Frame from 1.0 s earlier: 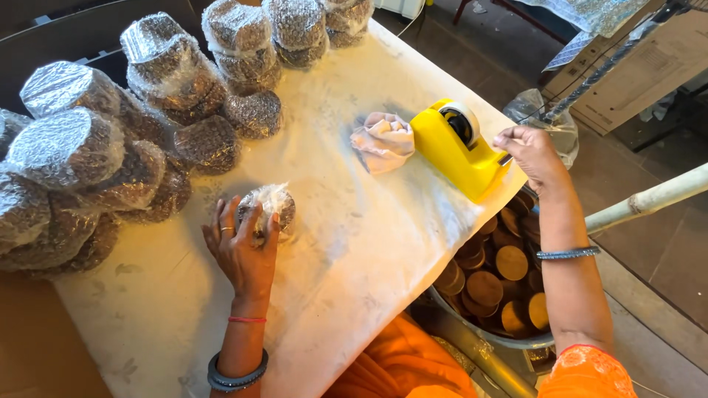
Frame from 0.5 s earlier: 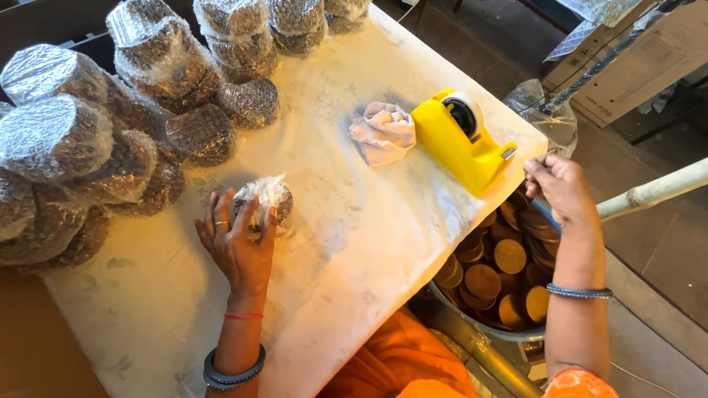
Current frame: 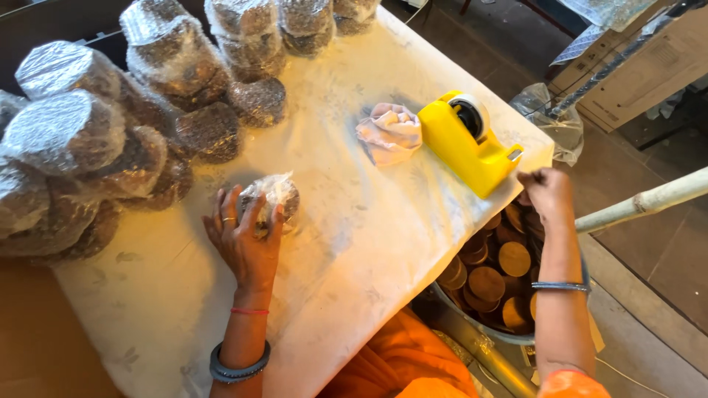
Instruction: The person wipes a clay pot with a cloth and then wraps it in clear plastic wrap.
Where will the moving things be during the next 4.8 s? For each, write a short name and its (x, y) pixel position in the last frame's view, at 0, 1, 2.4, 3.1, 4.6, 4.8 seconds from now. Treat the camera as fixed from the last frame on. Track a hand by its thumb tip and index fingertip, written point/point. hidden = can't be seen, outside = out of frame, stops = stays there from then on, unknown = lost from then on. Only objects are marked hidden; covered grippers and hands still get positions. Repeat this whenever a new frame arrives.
right hand: (520, 172)/(519, 177) (261, 182)/(272, 188) (276, 194)/(290, 186) (302, 184)/(306, 175) (281, 182)/(290, 165) (292, 174)/(298, 165)

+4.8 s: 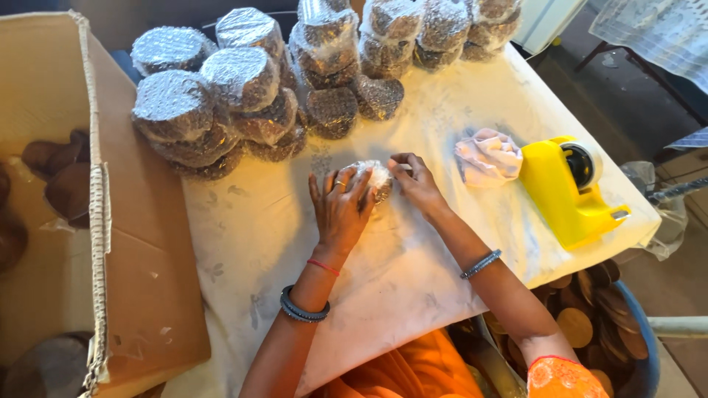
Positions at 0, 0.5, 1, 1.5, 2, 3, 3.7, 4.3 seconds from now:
left hand: (372, 190)/(369, 170) (368, 192)/(365, 172) (367, 193)/(364, 173) (366, 193)/(363, 173) (370, 190)/(365, 170) (373, 191)/(360, 169) (343, 177)/(337, 157) (323, 172)/(330, 172)
right hand: (388, 166)/(392, 161) (600, 189)/(603, 187) (601, 200)/(600, 199) (619, 231)/(617, 231) (574, 236)/(571, 234) (373, 170)/(386, 156) (407, 150)/(398, 176) (396, 170)/(389, 171)

